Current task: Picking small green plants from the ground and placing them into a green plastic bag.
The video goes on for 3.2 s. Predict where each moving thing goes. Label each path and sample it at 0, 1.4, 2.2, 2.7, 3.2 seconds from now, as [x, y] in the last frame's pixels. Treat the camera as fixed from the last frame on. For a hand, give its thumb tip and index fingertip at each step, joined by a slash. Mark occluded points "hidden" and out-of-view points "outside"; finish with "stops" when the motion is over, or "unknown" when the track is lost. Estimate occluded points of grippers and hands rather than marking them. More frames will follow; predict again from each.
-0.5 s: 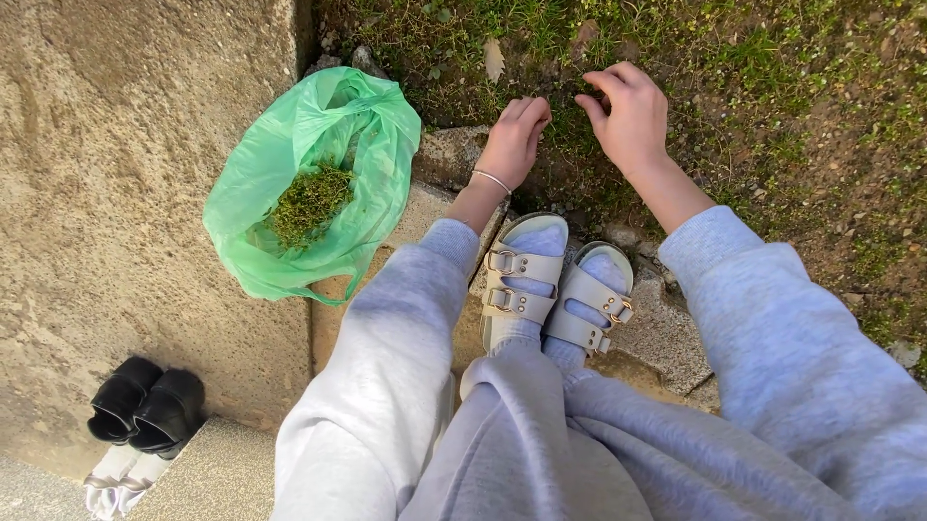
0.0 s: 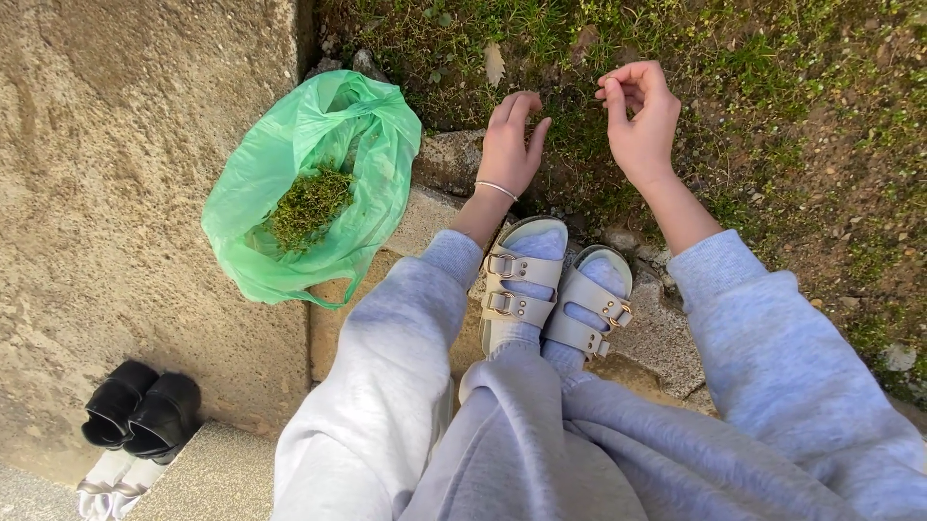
left hand: [545, 118]/[540, 107] [546, 102]/[548, 96] [553, 99]/[559, 92] [518, 124]/[549, 125] [428, 189]/[440, 197]
right hand: [609, 78]/[611, 79] [574, 83]/[572, 82] [587, 66]/[582, 56] [525, 154]/[516, 147] [471, 229]/[475, 221]

